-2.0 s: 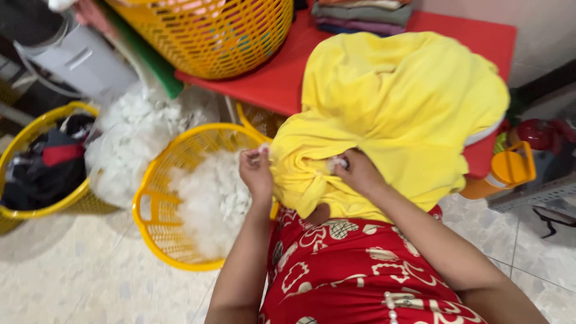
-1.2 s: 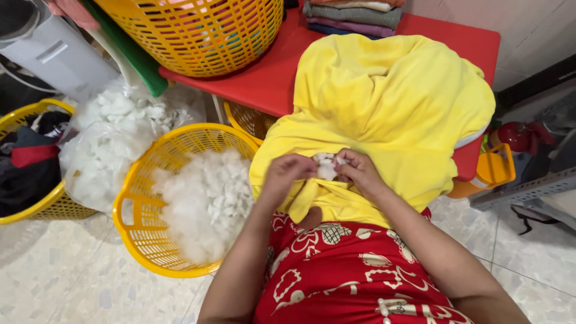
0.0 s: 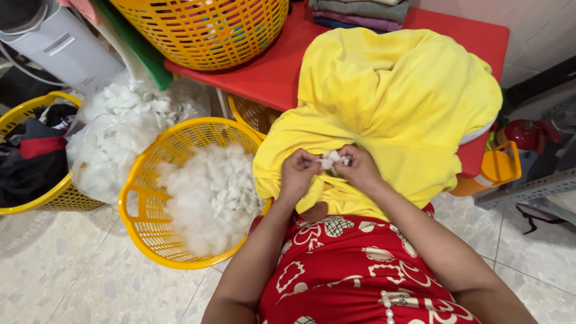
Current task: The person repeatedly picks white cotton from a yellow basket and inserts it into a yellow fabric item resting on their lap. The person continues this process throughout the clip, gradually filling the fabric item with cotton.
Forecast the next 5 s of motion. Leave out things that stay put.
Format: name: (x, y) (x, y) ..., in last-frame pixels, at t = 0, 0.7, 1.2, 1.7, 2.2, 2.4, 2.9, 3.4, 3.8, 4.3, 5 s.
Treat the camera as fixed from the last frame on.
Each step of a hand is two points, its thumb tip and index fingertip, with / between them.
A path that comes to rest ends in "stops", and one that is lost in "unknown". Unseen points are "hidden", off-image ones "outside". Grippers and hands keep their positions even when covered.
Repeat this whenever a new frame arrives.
yellow plush fabric cover: (380, 121) (384, 120) (367, 119) (367, 119) (367, 119) (367, 119) (367, 119) (367, 119) (367, 119) (367, 119) (384, 116)
white cotton clump: (333, 160) (334, 161) (340, 155) (333, 161) (299, 160) (304, 155) (332, 146) (324, 151) (279, 137) hidden hidden
left hand: (320, 165)/(317, 161) (328, 164)/(329, 148) (331, 158)/(330, 155) (242, 159)/(239, 154) (229, 185)/(219, 189) (237, 148)/(225, 141) (332, 158)/(332, 148) (313, 157)/(313, 154) (229, 154)/(227, 154) (224, 162)/(214, 156) (322, 171)/(310, 138)
right hand: (333, 164)/(337, 163) (342, 162)/(339, 157) (347, 157)/(345, 151) (329, 167)/(334, 156) (297, 166)/(299, 156) (303, 161)/(305, 153) (336, 150)/(334, 149) (331, 148)/(329, 145) (278, 144)/(278, 141) (251, 158)/(243, 145) (342, 167)/(342, 143)

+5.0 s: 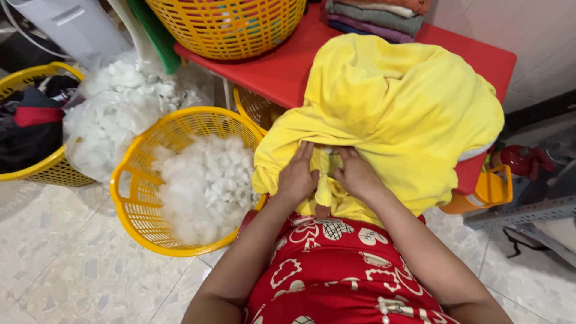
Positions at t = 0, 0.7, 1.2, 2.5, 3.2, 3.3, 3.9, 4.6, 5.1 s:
yellow plush fabric cover: (383, 126) (381, 123) (383, 126) (383, 126) (375, 122) (373, 121) (371, 117) (374, 119) (383, 127)
small white cotton tuft: hidden (324, 156) (320, 157) (297, 149) hidden hidden hidden hidden hidden
white cotton wad: hidden hidden hidden hidden (341, 171) (341, 171) (341, 171) (352, 164) (334, 164)
left hand: (317, 173)/(309, 139) (317, 166)/(314, 144) (316, 160)/(315, 159) (299, 151)/(297, 150) (287, 150)/(286, 138) (332, 174)/(336, 174) (341, 186)/(338, 185) (357, 172)/(352, 165) (331, 175)/(331, 167)
right hand: (337, 171)/(339, 148) (325, 162)/(318, 149) (321, 166)/(322, 155) (326, 165)/(324, 151) (334, 199)/(336, 194) (340, 198)/(345, 197) (354, 205)/(353, 198) (354, 208)/(360, 207) (336, 174)/(331, 148)

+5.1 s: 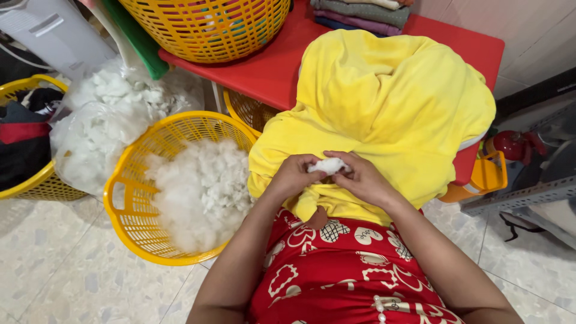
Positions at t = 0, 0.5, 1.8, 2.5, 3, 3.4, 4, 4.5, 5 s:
white cotton wad: (328, 166) (331, 167) (333, 171) (337, 170) (329, 166) (328, 167) (327, 163) (317, 160) (239, 152)
left hand: (327, 176)/(326, 168) (324, 184)/(317, 160) (319, 168)/(317, 169) (329, 178)/(333, 160) (326, 174)/(324, 163) (315, 165)/(311, 163) (326, 169)/(322, 153) (317, 159)/(314, 152) (236, 147)/(234, 146)
right hand: (331, 175)/(325, 149) (331, 172)/(330, 163) (335, 177)/(331, 172) (332, 176)/(336, 164) (334, 174)/(334, 163) (342, 174)/(338, 169) (336, 171)/(333, 161) (324, 170)/(324, 159) (255, 148)/(256, 148)

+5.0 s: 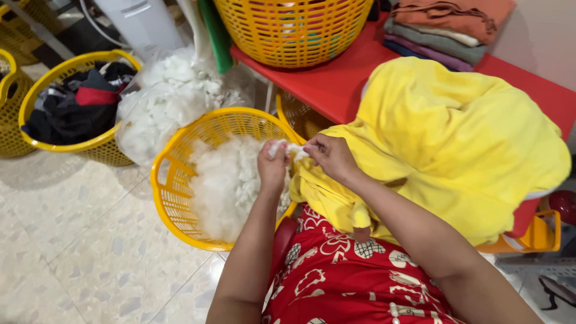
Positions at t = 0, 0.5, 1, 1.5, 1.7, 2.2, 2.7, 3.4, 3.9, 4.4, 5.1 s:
yellow plush fabric cover: (436, 153) (436, 153) (427, 150) (423, 151) (422, 148) (423, 147) (421, 145) (430, 150) stops
white cotton clump: hidden hidden hidden hidden hidden (386, 179) (381, 181) (373, 183) (369, 181) (386, 175) (392, 181)
left hand: (284, 144)/(283, 143) (223, 160)/(222, 169) (306, 141)/(309, 135) (361, 190)/(360, 153) (363, 196)/(362, 157) (365, 199)/(366, 162) (364, 213)/(369, 167) (360, 182)/(368, 171) (360, 179)/(360, 176) (342, 163)/(342, 164) (346, 169)/(349, 159)
right hand: (307, 148)/(307, 149) (271, 153)/(277, 133) (363, 187)/(363, 190) (381, 185)/(382, 171) (370, 187)/(375, 174) (380, 185)/(381, 177) (376, 205)/(377, 198) (381, 182)/(371, 173) (372, 187)/(368, 177) (395, 176)/(386, 172) (396, 172)/(387, 175)

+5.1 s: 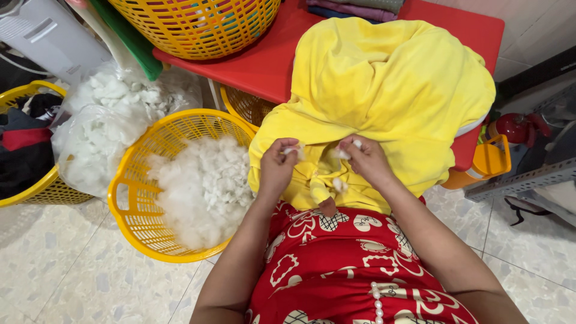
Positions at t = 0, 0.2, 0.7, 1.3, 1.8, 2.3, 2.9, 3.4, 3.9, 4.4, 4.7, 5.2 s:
white cotton clump: (343, 152) (343, 160) (340, 173) (359, 169) (330, 154) (328, 151) (339, 147) (341, 152) (339, 157) (327, 153) (327, 146) (329, 154)
left hand: (296, 152)/(298, 142) (293, 155)/(292, 149) (316, 159)/(316, 154) (342, 164)/(340, 162) (326, 153)/(326, 153) (326, 160)/(323, 152) (311, 161)/(314, 156) (211, 163)/(209, 165) (259, 188)/(252, 173) (247, 192)/(246, 188) (271, 139)/(273, 138) (326, 158)/(320, 145)
right hand: (344, 143)/(337, 148) (342, 152)/(338, 148) (339, 179)/(330, 165) (356, 172)/(351, 167) (340, 157)/(332, 149) (328, 154)/(324, 150) (340, 149)/(336, 146) (337, 157)/(334, 156) (334, 162)/(332, 162) (323, 160)/(320, 156) (323, 152)/(317, 146) (332, 156)/(326, 149)

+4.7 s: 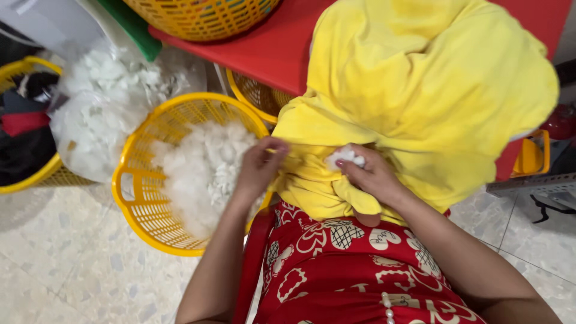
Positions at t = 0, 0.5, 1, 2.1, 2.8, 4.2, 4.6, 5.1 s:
white cotton clump: (346, 159) (346, 164) (350, 165) (332, 160) (334, 162) (323, 160) (324, 160) (331, 160)
left hand: (284, 151)/(287, 149) (342, 170)/(337, 155) (330, 166)/(325, 163) (320, 152)/(316, 152) (314, 153)/(316, 147) (329, 158)/(326, 155) (326, 158)/(323, 156) (329, 160)/(330, 153)
right hand: (341, 166)/(334, 158) (349, 166)/(342, 158) (349, 165)/(344, 161) (351, 160)/(338, 151) (353, 164)/(350, 163) (350, 166)/(341, 150) (336, 168)/(334, 157) (347, 166)/(345, 155)

